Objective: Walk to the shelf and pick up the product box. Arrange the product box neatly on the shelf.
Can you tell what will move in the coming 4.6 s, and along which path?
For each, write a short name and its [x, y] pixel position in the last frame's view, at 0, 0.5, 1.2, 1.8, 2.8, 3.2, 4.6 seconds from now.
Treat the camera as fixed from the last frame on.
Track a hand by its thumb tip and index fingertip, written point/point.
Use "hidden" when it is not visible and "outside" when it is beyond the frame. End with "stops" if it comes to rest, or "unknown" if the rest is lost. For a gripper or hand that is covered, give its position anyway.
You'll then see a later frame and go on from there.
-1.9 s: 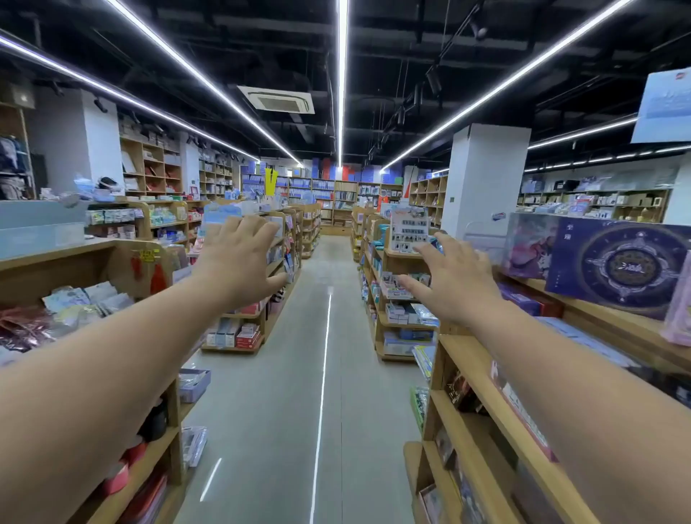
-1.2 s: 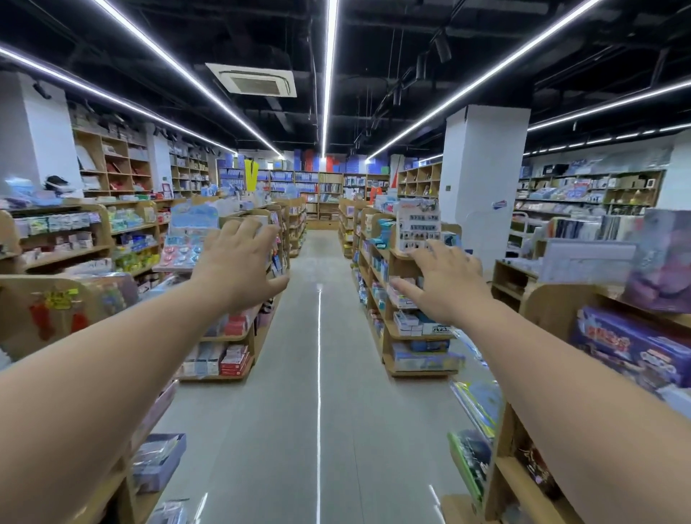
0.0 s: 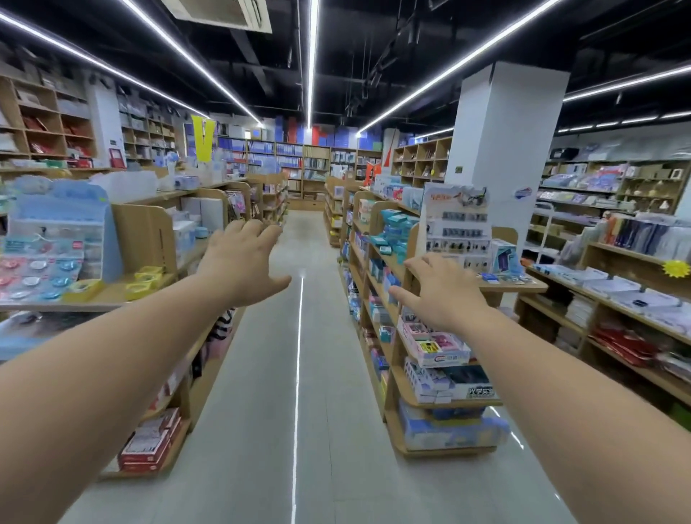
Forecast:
teal and white geometry box: hidden hidden [410, 243] [410, 243] [409, 241] [409, 242] [433, 256]
left hand: [296, 275]/[278, 228] [330, 250]/[319, 224] [330, 230]/[325, 218] [359, 233]/[359, 225] [400, 239]/[409, 245] [400, 242]/[408, 244] [435, 253]/[436, 253]
right hand: [389, 283]/[405, 260] [380, 247]/[390, 237] [360, 232]/[368, 230] [375, 237]/[384, 236] [405, 240]/[412, 245] [408, 244]/[410, 243] [423, 260]/[434, 257]

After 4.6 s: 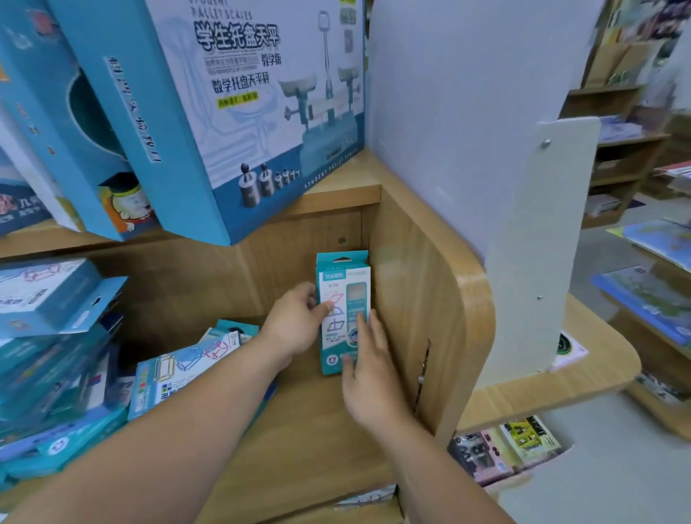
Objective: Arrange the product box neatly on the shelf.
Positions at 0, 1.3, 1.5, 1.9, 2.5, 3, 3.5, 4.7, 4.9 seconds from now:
teal and white geometry box: [343, 311] [333, 279] stops
light blue math kit box: [184, 372] [224, 366] [206, 368] [205, 382] [277, 355] [279, 304] [277, 295] [253, 279] [253, 279]
teal and white geometry box: [232, 333] [232, 333] [232, 333] [232, 333] [232, 333] [232, 333] [232, 333] [258, 360] [309, 340]
left hand: [330, 300]/[328, 298] [238, 332]/[240, 319] [213, 366]/[198, 347] [231, 413]/[207, 351] [283, 343]/[277, 330] [284, 305]/[280, 290] [277, 301]/[266, 287] [229, 338]/[234, 327] [287, 324]/[285, 315]
right hand: [348, 351]/[360, 310] [286, 347]/[293, 340] [256, 363]/[259, 363] [245, 373]/[260, 358] [308, 322]/[328, 297] [309, 320]/[321, 289] [306, 319]/[321, 292] [276, 356]/[281, 312] [325, 339]/[330, 302]

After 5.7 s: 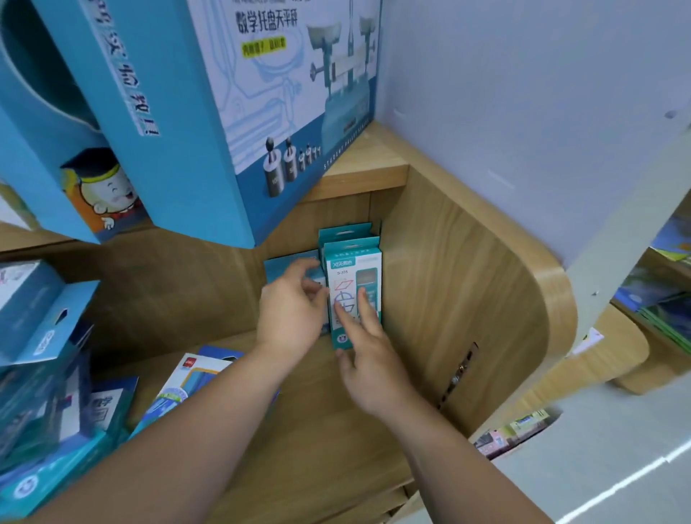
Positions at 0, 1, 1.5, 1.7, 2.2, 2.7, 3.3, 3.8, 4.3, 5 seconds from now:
light blue math kit box: [289, 270] [299, 300] stops
blue counting sticks box: [189, 387] [189, 387] [213, 405] [215, 410] [269, 406] [309, 391] [246, 351] [214, 337] [231, 311] [233, 311]
math box with green disc: [239, 445] [239, 445] [239, 445] [239, 445] [208, 421] [234, 451] [211, 460] [211, 460] [211, 460] [226, 440]
left hand: [324, 287]/[318, 262] [288, 299]/[280, 281] [212, 395]/[178, 380] [213, 420]/[178, 406] [224, 417]/[200, 402] [260, 454]/[200, 434] [224, 380]/[183, 343] [198, 340]/[180, 330] [204, 325]/[178, 303] [229, 478]/[185, 418]
right hand: [339, 348]/[337, 298] [337, 328]/[339, 274] [293, 385]/[299, 355] [263, 401]/[268, 379] [294, 391]/[297, 360] [330, 379]/[333, 363] [274, 352]/[274, 321] [263, 362]/[265, 326] [226, 431]/[263, 364] [247, 404]/[243, 379]

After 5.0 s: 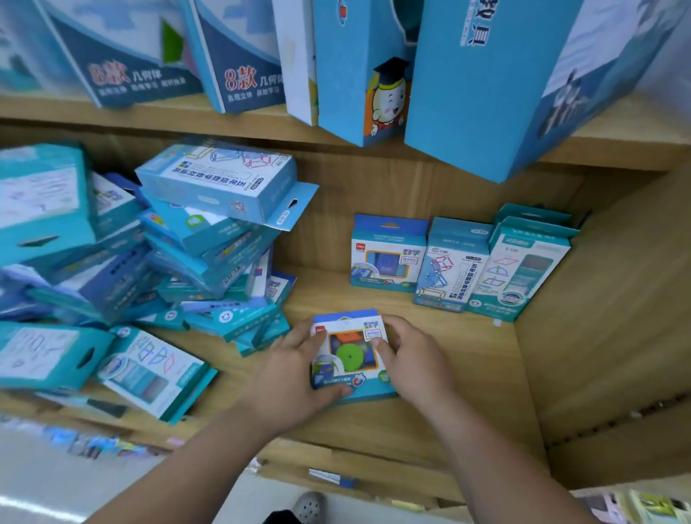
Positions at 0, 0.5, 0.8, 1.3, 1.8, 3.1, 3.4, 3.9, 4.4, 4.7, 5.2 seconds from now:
math box with green disc: [350, 357] [323, 355] [324, 346] stops
teal and white geometry box: [153, 373] [153, 373] [153, 373] [143, 369] [136, 372] [244, 401] [369, 397] [514, 378] [504, 350] [517, 311] [521, 285]
teal and white geometry box: [45, 354] [45, 354] [45, 354] outside outside outside [48, 498] [422, 444] [421, 348] [407, 308] [418, 298]
left hand: [352, 385]/[329, 322] [216, 394]/[205, 367] [123, 388]/[110, 358] [41, 402]/[54, 327] [17, 374]/[31, 343] [91, 357]/[87, 376] [208, 367]/[218, 368] [376, 339]/[371, 337] [407, 308]/[405, 308] [410, 289]/[407, 288] [414, 284]/[412, 280]
right hand: [376, 336]/[378, 315] [346, 346]/[353, 322] [232, 359]/[247, 339] [119, 402]/[186, 351] [122, 407]/[184, 366] [262, 378]/[281, 353] [379, 365]/[411, 352] [513, 341]/[548, 323] [503, 347]/[532, 351] [518, 321]/[557, 304] [487, 322]/[531, 277]

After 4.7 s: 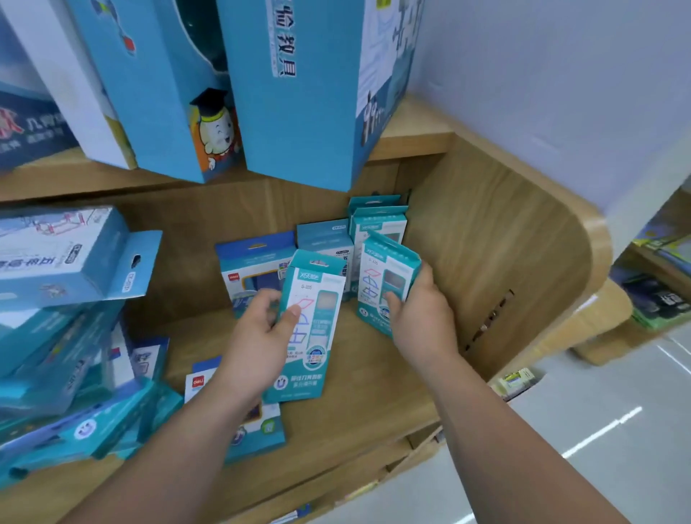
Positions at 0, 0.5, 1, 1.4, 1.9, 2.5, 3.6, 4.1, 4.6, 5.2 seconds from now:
teal and white geometry box: [387, 283] [383, 261] [382, 218] stops
teal and white geometry box: [304, 326] [309, 317] [350, 289] [388, 276] [388, 267] [389, 268] [398, 276] [394, 273] [389, 275] [386, 271]
left hand: [298, 302]/[294, 302] [299, 295]/[296, 293] [331, 283]/[330, 273] [376, 275]/[367, 261] [369, 268]/[356, 248] [368, 265]/[358, 254] [374, 286]/[358, 266] [378, 256]/[368, 262] [375, 270]/[358, 253] [312, 331]/[289, 302]
right hand: [391, 291]/[411, 267] [369, 302]/[387, 253] [392, 283]/[391, 255] [400, 298]/[404, 264] [393, 292]/[397, 245] [391, 305]/[392, 260] [399, 321]/[397, 276] [404, 317]/[399, 269] [399, 313]/[394, 268] [360, 326]/[353, 290]

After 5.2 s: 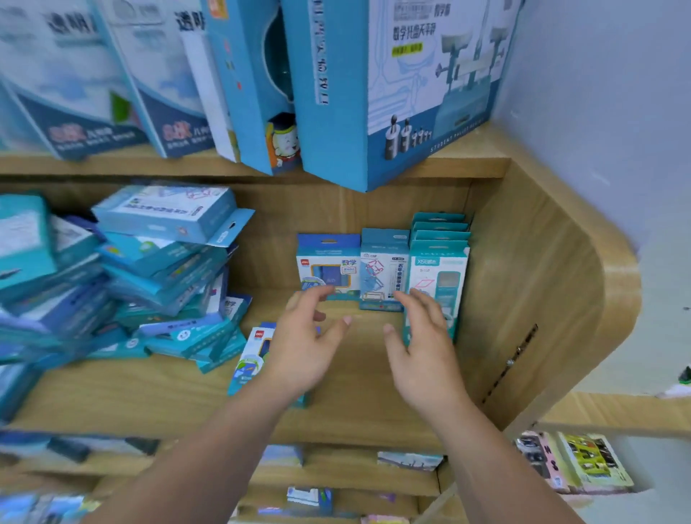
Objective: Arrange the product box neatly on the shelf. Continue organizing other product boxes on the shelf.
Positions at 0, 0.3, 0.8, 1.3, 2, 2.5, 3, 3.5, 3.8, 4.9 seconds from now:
light blue math kit box: [167, 212] [167, 212] [161, 211] [160, 211] [311, 304] [365, 305] [387, 286] stops
left hand: [345, 316]/[335, 286] [216, 309]/[197, 280] [118, 223]/[107, 193] [118, 226]/[130, 211] [289, 299]/[293, 253] [350, 308]/[348, 293] [372, 293]/[368, 278] [372, 291]/[369, 278] [356, 300]/[349, 277] outside
right hand: [388, 325]/[393, 293] [276, 282]/[285, 260] [199, 199]/[241, 199] [201, 215]/[221, 205] [340, 294]/[330, 264] [403, 313]/[414, 280] [416, 317]/[434, 284] [411, 328]/[436, 291] [398, 319]/[416, 287] [4, 299]/[17, 238]

